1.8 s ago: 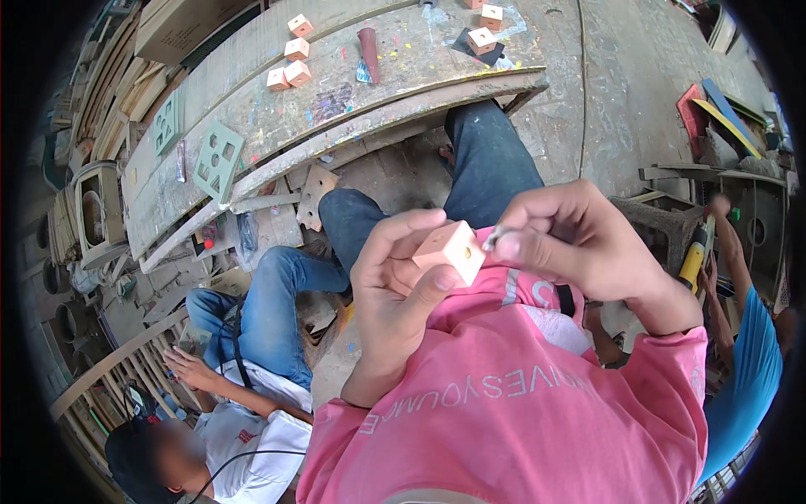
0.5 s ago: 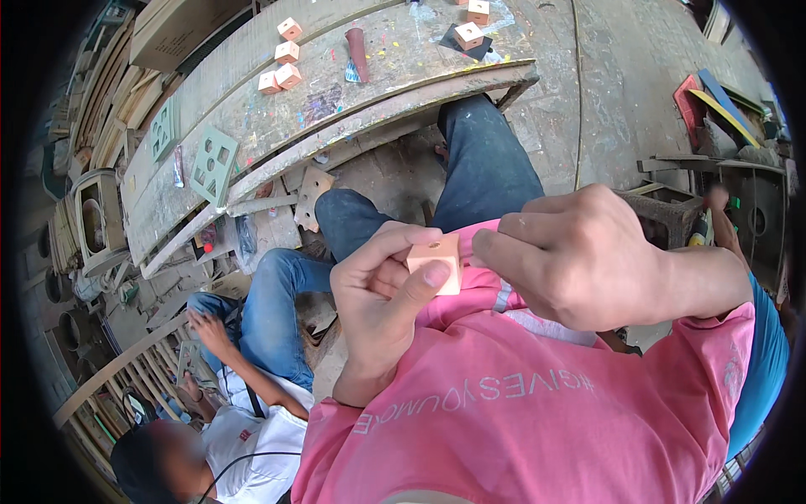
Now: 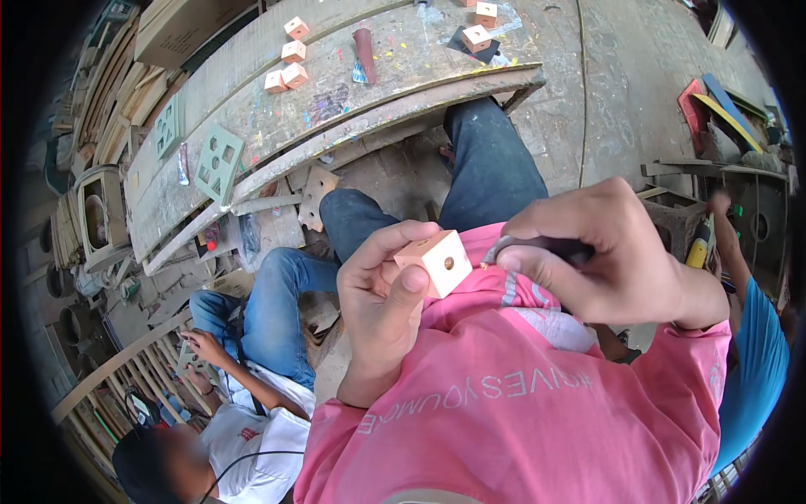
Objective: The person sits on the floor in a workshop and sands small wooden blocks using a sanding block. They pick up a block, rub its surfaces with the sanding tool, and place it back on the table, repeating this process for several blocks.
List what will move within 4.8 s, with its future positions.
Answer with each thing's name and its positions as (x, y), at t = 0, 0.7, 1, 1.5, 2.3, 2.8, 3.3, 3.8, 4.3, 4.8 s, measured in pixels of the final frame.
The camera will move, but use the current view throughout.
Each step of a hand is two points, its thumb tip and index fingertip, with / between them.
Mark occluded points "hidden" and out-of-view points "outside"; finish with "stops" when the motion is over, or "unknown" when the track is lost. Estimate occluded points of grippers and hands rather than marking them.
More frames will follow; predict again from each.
peach wooden cube with holes: (436, 263) (451, 260) (445, 252) (450, 239) (457, 258) (461, 268) (463, 264) (467, 272) (480, 296) (466, 282)
flat metal carving blade: (529, 247) (534, 205) (531, 199) (520, 223) (524, 245) (527, 257) (535, 258) (555, 284) (542, 268) (547, 254)
left hand: (404, 280)/(424, 226) (395, 240)/(459, 235) (393, 223)/(452, 227) (408, 243)/(452, 202) (470, 301)/(441, 229) (481, 291)/(457, 266) (477, 300)/(433, 251) (485, 305)/(446, 270) (481, 296)/(473, 305) (488, 303)/(435, 278)
right hand: (518, 255)/(521, 247) (526, 215)/(508, 231) (499, 226)/(502, 215) (491, 251)/(495, 225) (522, 270)/(518, 245) (517, 268)/(513, 275) (530, 274)/(525, 261) (530, 284)/(529, 262) (529, 287)/(521, 280) (531, 274)/(538, 262)

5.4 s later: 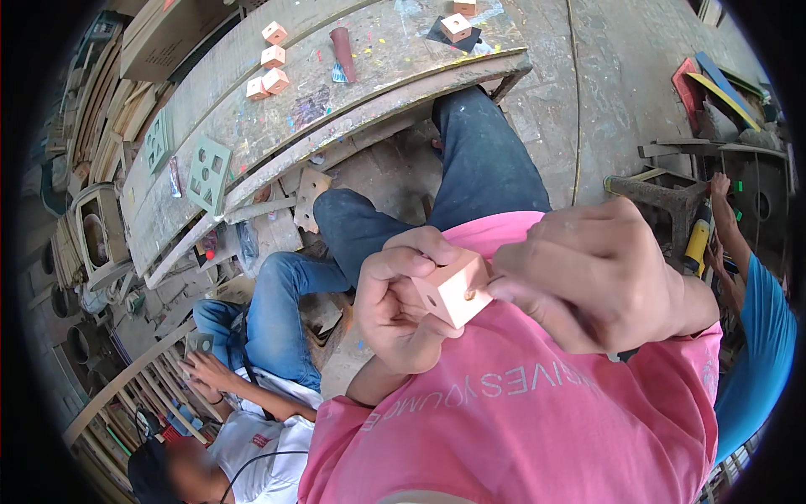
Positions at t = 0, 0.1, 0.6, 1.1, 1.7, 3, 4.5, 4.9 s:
peach wooden cube with holes: (453, 287) (456, 291) (459, 299) (470, 302) (472, 291) (468, 254) (288, 327) (274, 355)
flat metal carving blade: (481, 287) (481, 291) (485, 300) (493, 310) (526, 246) (539, 202) (394, 80) (390, 42)
left hand: (462, 339)/(412, 257) (454, 333)/(422, 250) (442, 311)/(456, 246) (447, 316)/(473, 254) (442, 313)/(468, 238) (421, 279)/(470, 211) (315, 351)/(291, 291) (266, 378)/(254, 315)
right hand: (520, 285)/(515, 269) (520, 293)/(513, 272) (524, 298)/(518, 278) (529, 300)/(526, 290) (498, 310)/(513, 246) (498, 239)/(499, 213) (388, 51)/(384, 46) (377, 21)/(381, 15)

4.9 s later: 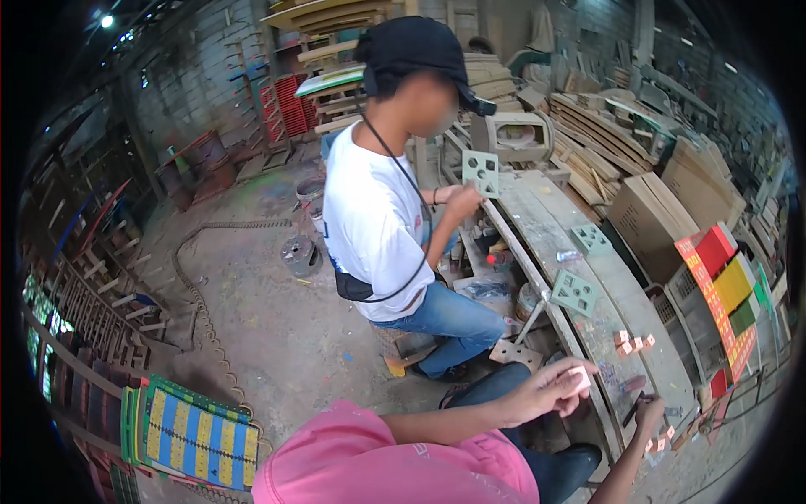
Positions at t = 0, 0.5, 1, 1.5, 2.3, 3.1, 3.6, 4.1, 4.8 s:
peach wooden cube with holes: (577, 379) (574, 420) (595, 424) (595, 421) (610, 416) (612, 432) (613, 436) (613, 439) (623, 426)
peach wooden cube with holes: (650, 445) (650, 445) (654, 434) (660, 422) stops
black sandpaper with yellow backing: (635, 443) (635, 443) (635, 443) (635, 443) (634, 443) (607, 447) (624, 450) (612, 452) (628, 446)
left hand: (576, 375)/(594, 373) (577, 424)/(591, 413) (599, 421)/(605, 419) (598, 420)/(605, 415) (607, 423)/(613, 410) (609, 433)/(618, 421) (613, 437)/(619, 432) (609, 437)/(616, 435) (621, 429)/(630, 416)
right hand: (642, 398)/(645, 399) (667, 437)/(668, 437) (635, 445)/(651, 445) (639, 437)/(654, 433) (629, 446)/(633, 445) (605, 449)/(612, 432) (622, 453)/(618, 441) (618, 455)/(617, 444) (628, 450)/(634, 438)

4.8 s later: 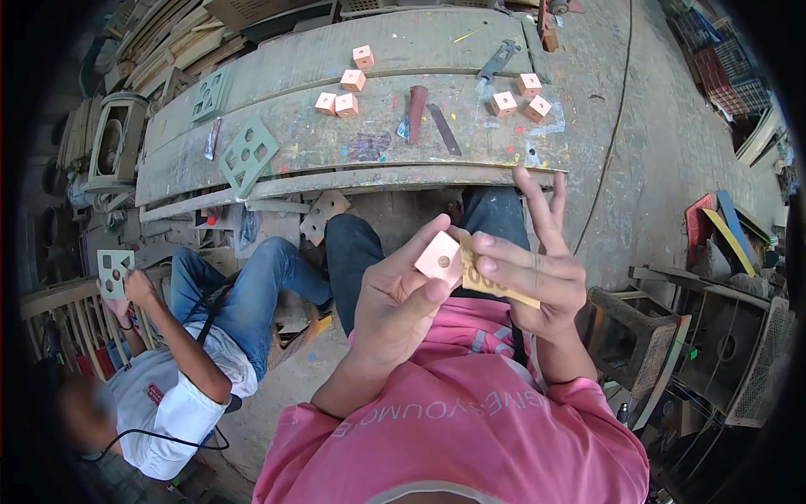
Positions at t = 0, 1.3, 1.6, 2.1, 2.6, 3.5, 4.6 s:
peach wooden cube with holes: (441, 258) (428, 285) (447, 283) (448, 274) (443, 281) (454, 286) (470, 306)
black sandpaper with yellow backing: (489, 273) (464, 293) (461, 327) (479, 266) (483, 287) (489, 312) (487, 351)
left hand: (438, 285)/(437, 213) (458, 308)/(438, 249) (464, 327)/(439, 248) (449, 298)/(434, 233) (463, 307)/(462, 243) (460, 314)/(453, 251) (469, 333)/(475, 269)
right hand: (497, 270)/(482, 254) (471, 303)/(444, 296) (477, 296)/(448, 293) (481, 271)/(455, 267) (496, 303)/(465, 296) (496, 311)/(481, 311) (498, 322)/(493, 339)

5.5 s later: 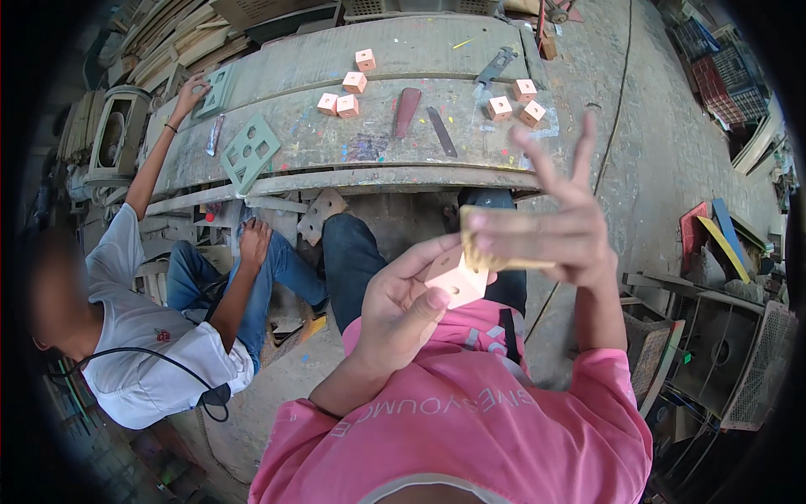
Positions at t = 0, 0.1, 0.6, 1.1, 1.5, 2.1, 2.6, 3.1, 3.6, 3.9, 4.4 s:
peach wooden cube with holes: (457, 277) (451, 279) (447, 284) (445, 285) (450, 286) (454, 284) (448, 279) (450, 273) (443, 295) (438, 296) (458, 295)
black sandpaper with yellow backing: (499, 244) (498, 298) (478, 323) (494, 286) (495, 298) (539, 242) (516, 254) (476, 317) (483, 326) (481, 303) (470, 340)
left hand: (447, 295)/(456, 230) (447, 297)/(457, 236) (441, 303)/(449, 240) (445, 316)/(453, 249) (442, 314)/(460, 250) (439, 317)/(452, 240) (431, 290)/(445, 223) (434, 310)/(443, 244) (444, 318)/(446, 254) (436, 322)/(441, 258) (444, 327)/(446, 263)
right hand: (503, 271)/(474, 261) (509, 268)/(479, 264) (484, 312)/(460, 309) (494, 303)/(470, 303) (497, 304)/(477, 303) (535, 237)/(511, 222) (518, 256)/(496, 244) (496, 295)/(463, 293) (487, 327)/(458, 316) (484, 319)/(459, 312) (488, 314)/(459, 315)

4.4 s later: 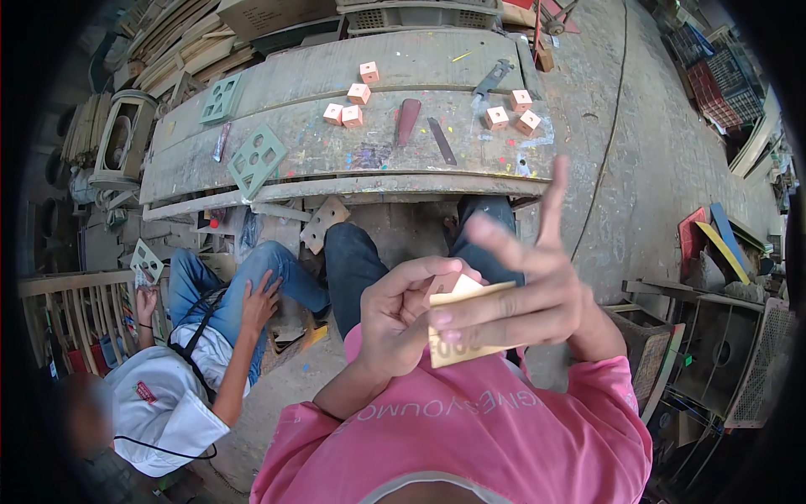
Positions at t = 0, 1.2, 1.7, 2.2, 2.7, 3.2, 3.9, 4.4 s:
peach wooden cube with holes: (458, 287) (456, 286) (438, 279) (441, 280) (445, 281) (452, 270) (457, 269) (459, 269)
black sandpaper with yellow backing: (471, 328) (513, 276) (474, 306) (487, 299) (496, 290) (477, 320) (501, 296) (487, 304)
left hand: (446, 317)/(446, 258) (450, 318)/(433, 235) (444, 313)/(451, 248) (447, 306)/(463, 249) (444, 313)/(463, 247) (435, 294)/(458, 241) (434, 280)/(472, 244) (435, 290)/(480, 258)
right hand: (488, 303)/(460, 304) (521, 282)/(500, 267) (489, 299)/(454, 297) (501, 298)/(472, 301) (505, 294)/(484, 280) (498, 303)/(469, 299) (507, 294)/(486, 306) (502, 286)/(473, 277)

